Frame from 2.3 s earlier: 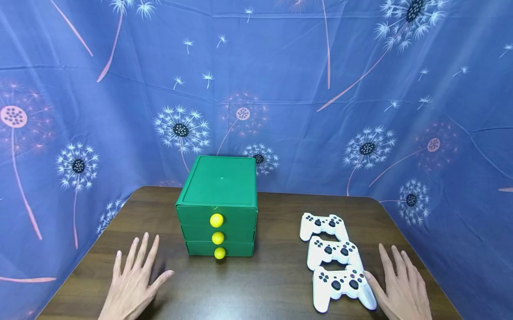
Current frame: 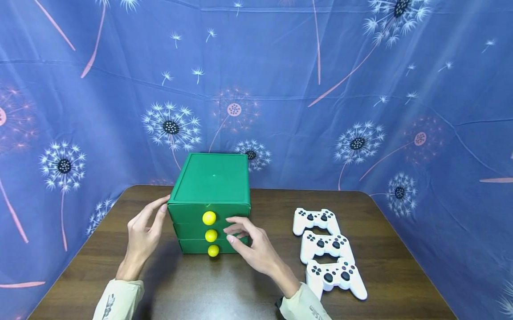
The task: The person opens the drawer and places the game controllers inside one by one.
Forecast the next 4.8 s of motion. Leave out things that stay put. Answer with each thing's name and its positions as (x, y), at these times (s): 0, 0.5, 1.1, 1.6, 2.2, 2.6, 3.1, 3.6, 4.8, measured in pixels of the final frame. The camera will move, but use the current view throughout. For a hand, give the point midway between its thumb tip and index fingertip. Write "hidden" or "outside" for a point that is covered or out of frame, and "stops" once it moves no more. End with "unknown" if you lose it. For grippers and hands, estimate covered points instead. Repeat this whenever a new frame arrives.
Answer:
green drawer with yellow knob: (209, 214) (209, 214) (209, 214) (210, 214) (209, 216) (208, 219) (208, 226) (206, 231) (204, 249)
right hand: (232, 230) (217, 225) (211, 224) (209, 223) (209, 224) (209, 227) (207, 234) (205, 241) (203, 262)

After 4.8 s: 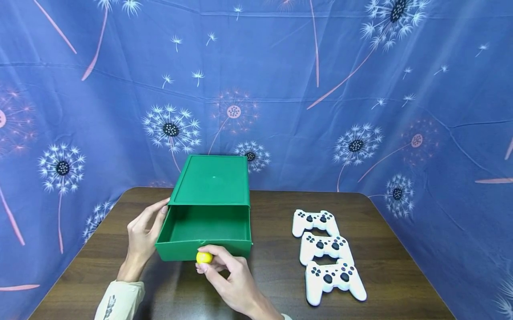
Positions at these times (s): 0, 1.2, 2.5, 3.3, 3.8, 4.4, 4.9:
green drawer with yellow knob: (204, 250) (202, 260) (200, 265) stops
right hand: (204, 263) (201, 274) (201, 280) (255, 275) (315, 244) (338, 232) (345, 227)

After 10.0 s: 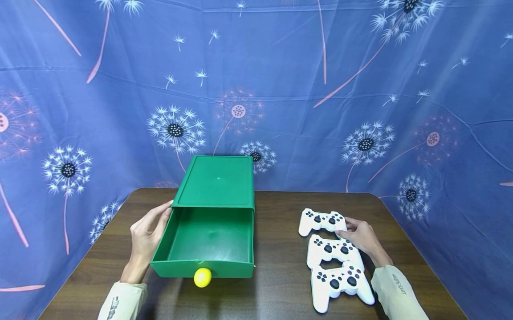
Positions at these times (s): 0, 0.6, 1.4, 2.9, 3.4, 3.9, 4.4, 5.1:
white game controller: (323, 220) (326, 217) (328, 213) (313, 206) (302, 205) (281, 208) (261, 214) (240, 218)
right hand: (347, 226) (351, 223) (356, 219) (342, 212) (332, 211) (312, 213) (294, 217) (272, 220)

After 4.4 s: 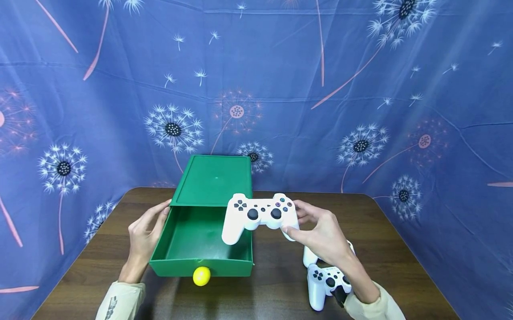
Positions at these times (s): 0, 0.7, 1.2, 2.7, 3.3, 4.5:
white game controller: (261, 212) (239, 219) (227, 222) (215, 233) (214, 237) (214, 237)
right hand: (292, 216) (272, 219) (258, 221) (240, 228) (241, 229) (214, 292)

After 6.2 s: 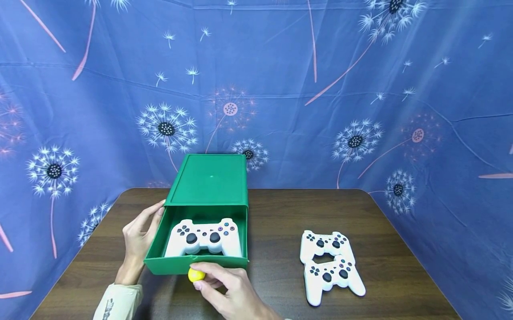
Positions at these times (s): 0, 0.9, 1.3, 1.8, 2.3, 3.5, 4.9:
green drawer with yellow knob: (196, 265) (200, 246) (201, 238) (203, 230) (204, 223) (206, 216) (207, 216)
right hand: (197, 281) (201, 260) (202, 251) (204, 241) (206, 232) (208, 223) (211, 242)

